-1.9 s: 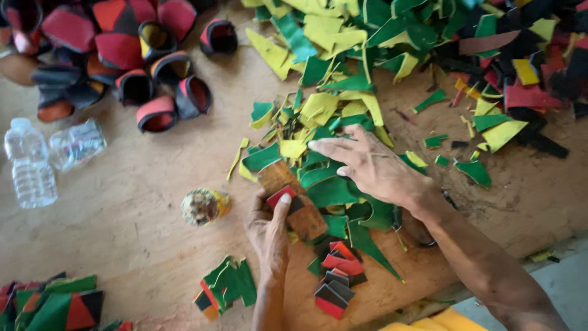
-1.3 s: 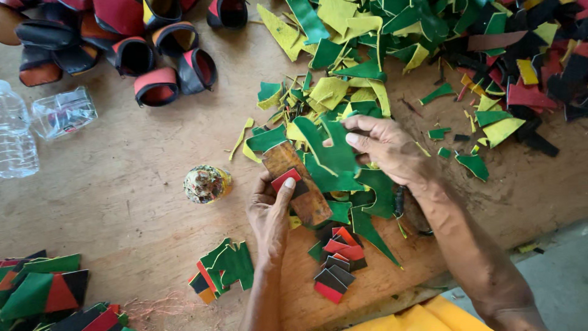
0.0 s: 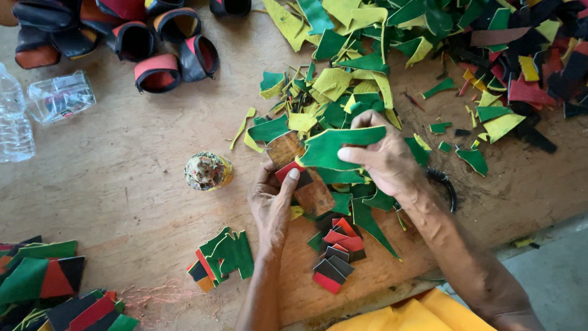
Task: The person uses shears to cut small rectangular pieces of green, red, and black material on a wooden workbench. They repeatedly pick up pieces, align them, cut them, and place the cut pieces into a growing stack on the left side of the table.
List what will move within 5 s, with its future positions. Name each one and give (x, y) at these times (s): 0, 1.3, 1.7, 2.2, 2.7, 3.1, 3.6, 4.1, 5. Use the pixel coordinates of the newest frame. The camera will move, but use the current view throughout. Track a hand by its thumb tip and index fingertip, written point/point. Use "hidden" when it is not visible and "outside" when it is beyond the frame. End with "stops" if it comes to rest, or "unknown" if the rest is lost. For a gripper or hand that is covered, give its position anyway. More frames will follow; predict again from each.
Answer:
rusty brown rectangular template plate: (300, 175) (298, 178) (300, 178) (294, 180) (293, 172) (294, 175) (293, 175) (295, 174) (286, 164)
green leather scrap with yellow back: (338, 148) (328, 180) (330, 187) (328, 189) (327, 179) (327, 184) (326, 185) (333, 176) (315, 133)
large black shears: (434, 184) (434, 184) (434, 184) (434, 184) (434, 184) (434, 184) (434, 184) (434, 184) (391, 235)
left hand: (294, 171)/(287, 161) (294, 174)/(287, 165) (297, 177)/(289, 166) (300, 175)/(289, 162) (299, 165)/(289, 147) (301, 168)/(289, 148) (298, 168)/(286, 149) (301, 168)/(285, 147) (282, 152)/(270, 147)
right hand: (341, 152)/(351, 126) (329, 172)/(322, 162) (318, 178)/(319, 155) (320, 165)/(313, 150) (333, 164)/(323, 142) (319, 174)/(310, 157) (318, 176)/(306, 157) (398, 185)/(399, 173) (386, 271)/(372, 248)

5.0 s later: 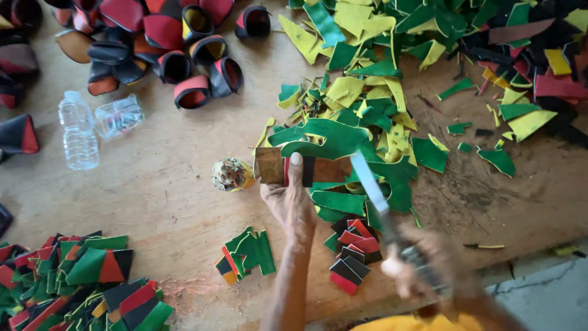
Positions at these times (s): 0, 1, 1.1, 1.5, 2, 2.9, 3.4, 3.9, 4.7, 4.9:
rusty brown rectangular template plate: (303, 168) (313, 183) (315, 184) (319, 185) (308, 183) (318, 192) stops
red and black rectangular patch: (300, 171) (312, 186) (314, 186) (317, 188) (308, 187) (311, 193) (298, 204) (248, 255) (237, 246) (237, 243)
green leather scrap with yellow back: (333, 139) (345, 145) (347, 146) (350, 149) (333, 154) stops
small green leather strip: hidden hidden hidden hidden (311, 166) (334, 186) (327, 180) (294, 250) (262, 248) (262, 248)
large black shears: (393, 232) (365, 225) (364, 226) (367, 226) (374, 230) (430, 162) stops
left hand: (295, 156)/(285, 152) (304, 177)/(296, 183) (306, 179)/(298, 181) (311, 178)/(297, 174) (300, 173)/(288, 177) (314, 196)/(293, 173) (294, 203)/(288, 196) (243, 256)/(240, 249) (264, 256)/(252, 235) (263, 250)/(253, 232)
right hand: (396, 270)/(384, 248) (354, 245)/(359, 240) (352, 242)/(357, 238) (354, 239)/(360, 240) (367, 252)/(371, 250) (340, 200)/(354, 181) (334, 196)/(333, 180) (297, 241)/(279, 240) (330, 219)/(315, 213) (358, 231)/(341, 222)

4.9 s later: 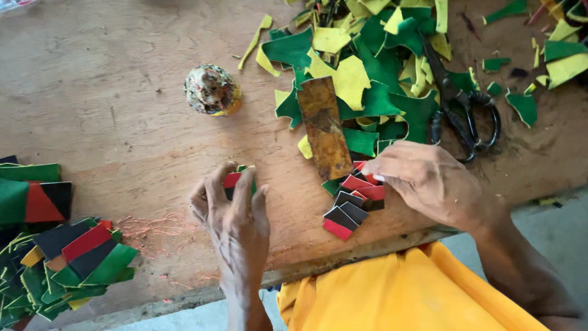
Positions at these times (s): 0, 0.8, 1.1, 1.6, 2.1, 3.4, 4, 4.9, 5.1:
rusty brown rectangular template plate: (324, 128) (324, 128) (327, 127) (325, 118) (325, 103) (325, 103) (321, 120) (351, 141) (343, 139)
red and black rectangular patch: (366, 173) (365, 166) (366, 160) (366, 150) (359, 146) (362, 129) (381, 125) (346, 136) (337, 135)
left hand: (262, 194)/(252, 172) (327, 167)/(310, 141) (336, 147)/(309, 113) (333, 135)/(315, 112) (349, 151)/(343, 131) (351, 142)/(340, 123) (323, 133)/(307, 108) (341, 145)/(332, 125) (332, 141)/(326, 126)
right hand: (383, 181)/(365, 170) (384, 160)/(381, 142) (388, 154)/(383, 138) (388, 143)/(387, 127) (374, 149)/(367, 140) (366, 146)/(368, 125) (390, 135)/(400, 113) (368, 132)/(366, 118) (375, 126)/(363, 118)

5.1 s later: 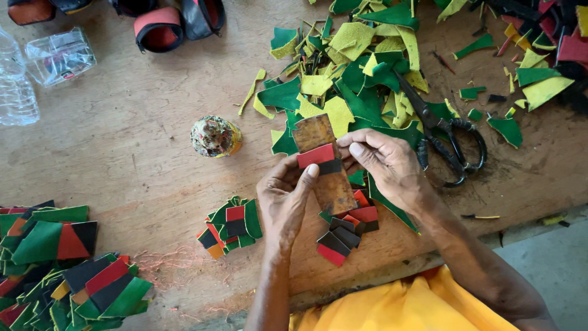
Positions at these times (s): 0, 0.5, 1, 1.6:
rusty brown rectangular template plate: (324, 165) (331, 165) (337, 169) (337, 169)
red and black rectangular patch: (319, 161) (324, 161) (333, 165) (338, 154)
large black shears: (436, 130) (436, 130) (439, 124) (459, 158)
left hand: (313, 168)/(309, 153) (283, 161)/(306, 153) (329, 172)/(313, 158) (329, 164)/(329, 160)
right hand: (351, 151)/(340, 145) (343, 167)/(341, 144) (435, 160)/(450, 135) (460, 186)/(458, 161)

